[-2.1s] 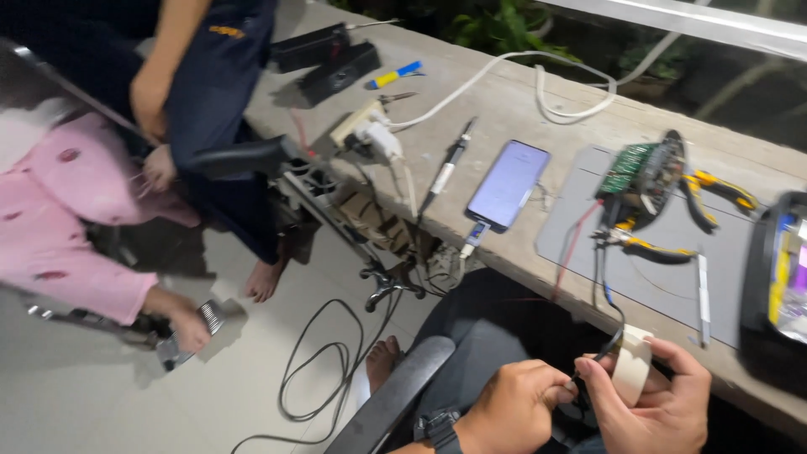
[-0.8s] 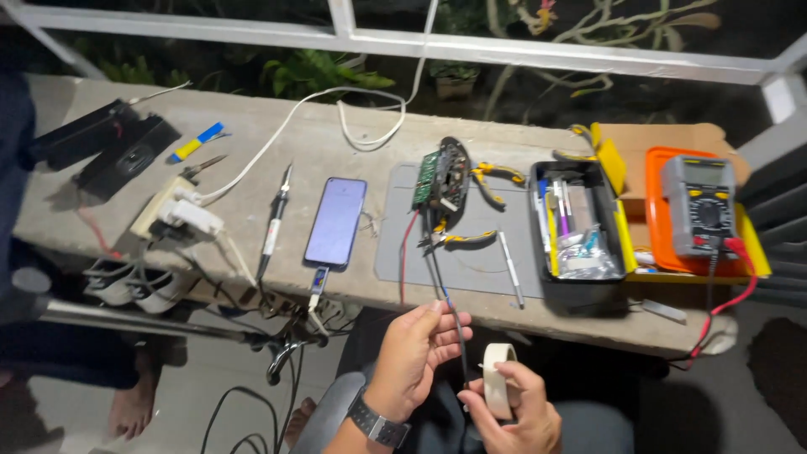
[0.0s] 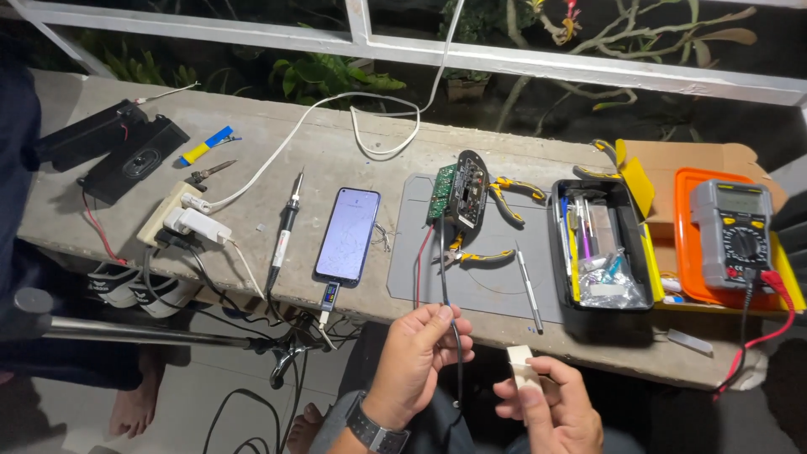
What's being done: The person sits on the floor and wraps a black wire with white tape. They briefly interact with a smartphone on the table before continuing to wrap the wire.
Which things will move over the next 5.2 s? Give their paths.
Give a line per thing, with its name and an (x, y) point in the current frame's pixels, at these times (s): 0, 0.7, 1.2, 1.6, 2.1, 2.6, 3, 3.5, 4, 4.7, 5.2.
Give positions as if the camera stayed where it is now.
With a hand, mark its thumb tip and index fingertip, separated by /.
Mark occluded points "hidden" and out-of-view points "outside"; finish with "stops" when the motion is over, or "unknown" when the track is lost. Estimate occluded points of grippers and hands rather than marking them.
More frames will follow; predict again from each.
roll of white masking tape: (525, 377) (487, 352) (488, 357) (494, 355) (481, 363) (481, 375) (479, 377) (474, 368) (471, 373) (474, 389) (464, 401)
black wire: (453, 323) (444, 302) (449, 307) (456, 311) (458, 303) stops
left hand: (450, 308)/(460, 315) (456, 323)/(462, 305) (461, 325)/(465, 304) (461, 334)/(448, 303) (499, 389)/(494, 312) (487, 403)/(508, 321) (488, 410)/(501, 327) (492, 392)/(481, 319) (491, 398)/(487, 319) (486, 414)/(495, 343) (474, 428)/(484, 359)
right hand: (531, 383)/(529, 364) (491, 330)/(478, 328) (499, 344)/(496, 334) (516, 356)/(520, 343) (508, 373)/(511, 352) (512, 375)/(505, 332) (512, 373)/(506, 369) (513, 361)/(511, 358) (502, 378)/(533, 320) (505, 386)/(503, 385) (499, 397)/(497, 407)

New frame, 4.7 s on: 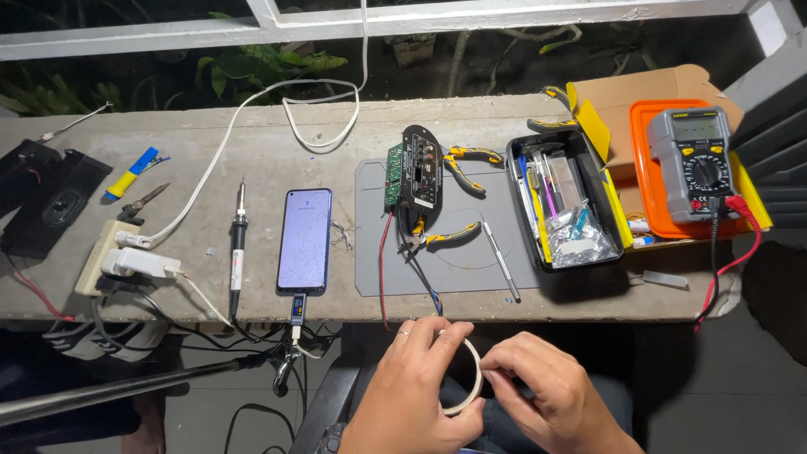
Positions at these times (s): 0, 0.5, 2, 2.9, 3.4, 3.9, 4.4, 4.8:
roll of white masking tape: (459, 377) (451, 390) (509, 251) (563, 219) stops
black wire: (435, 300) (435, 300) (435, 300) (435, 300) (438, 293) (437, 284) stops
small piece of white tape: hidden hidden (539, 325) (498, 327) (488, 338) (492, 335) (489, 296) (476, 276)
left hand: (474, 401)/(471, 327) (465, 415)/(464, 345) (518, 285)/(532, 212) (421, 316)/(429, 312) (432, 304)/(433, 312) (438, 306)/(445, 310) (441, 304)/(444, 311) (447, 296)/(449, 305)
right hand: (487, 371)/(485, 371) (483, 383)/(483, 392) (539, 325)/(543, 312) (503, 335)/(498, 319) (496, 345)/(492, 333) (500, 343)/(495, 336) (483, 335)/(497, 298) (454, 326)/(486, 280)

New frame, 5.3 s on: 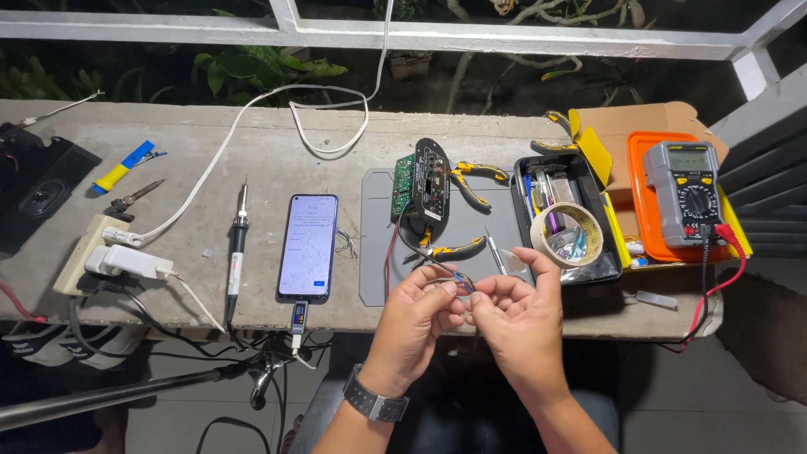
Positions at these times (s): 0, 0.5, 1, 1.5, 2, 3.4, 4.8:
black wire: (454, 274) (453, 278) (433, 276) (444, 282) stops
small piece of white tape: (513, 261) (485, 262) (489, 239) (478, 236) (479, 240) (444, 290) hidden
left hand: (456, 285)/(455, 274) (455, 283)/(456, 269) (443, 285)/(437, 289) (446, 294)/(440, 298) (442, 291)/(441, 293) (439, 290)/(442, 289) (443, 297)/(443, 299)
right hand: (476, 298)/(513, 254) (470, 285)/(487, 255) (453, 292)/(494, 240) (455, 296)/(482, 236) (456, 287)/(482, 240) (454, 288)/(448, 282) (457, 292)/(459, 295)

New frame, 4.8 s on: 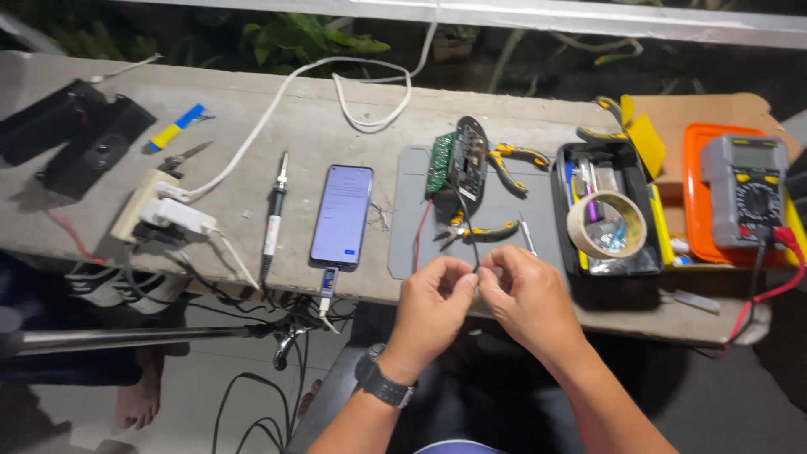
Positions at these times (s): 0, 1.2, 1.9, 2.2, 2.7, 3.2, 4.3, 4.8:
right hand: (486, 275)/(487, 278) (483, 274)/(484, 279) (487, 266)/(482, 270) (496, 269)/(486, 273) (497, 272)/(492, 278) (499, 276)/(491, 258) (496, 276)/(501, 260) (493, 285)/(489, 280)

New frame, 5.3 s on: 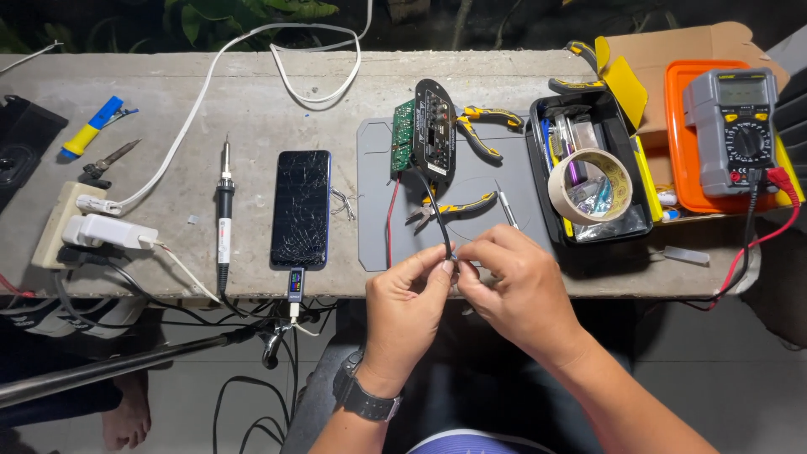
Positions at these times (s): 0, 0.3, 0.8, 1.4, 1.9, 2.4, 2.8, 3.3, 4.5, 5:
left hand: (449, 264)/(450, 246) (437, 264)/(438, 240) (443, 264)/(442, 258) (453, 267)/(449, 269) (457, 262)/(459, 261) (452, 264)/(454, 267) (455, 266)/(446, 279) (449, 262)/(447, 277) (440, 257)/(448, 255) (447, 261)/(449, 273)
right hand: (464, 267)/(458, 261) (457, 263)/(449, 264) (470, 250)/(452, 247) (461, 276)/(457, 266) (472, 267)/(472, 272) (469, 267)/(467, 275) (468, 264)/(468, 272) (475, 263)/(484, 249) (452, 259)/(438, 268) (456, 280)/(459, 266)

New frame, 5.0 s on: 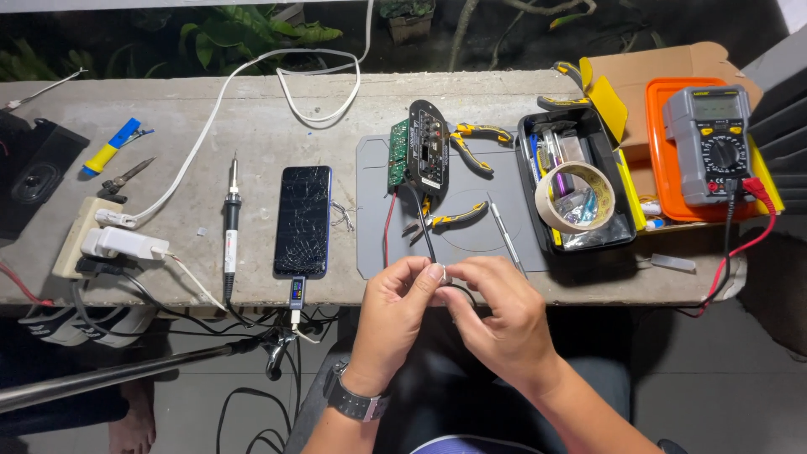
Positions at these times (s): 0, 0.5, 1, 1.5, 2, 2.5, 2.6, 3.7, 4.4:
right hand: (447, 285)/(450, 272) (447, 280)/(446, 273) (459, 274)/(458, 277) (449, 270)/(445, 278) (456, 283)/(451, 277) (453, 275)/(444, 275) (457, 272)/(447, 276) (442, 288)/(451, 291) (457, 272)/(445, 283)

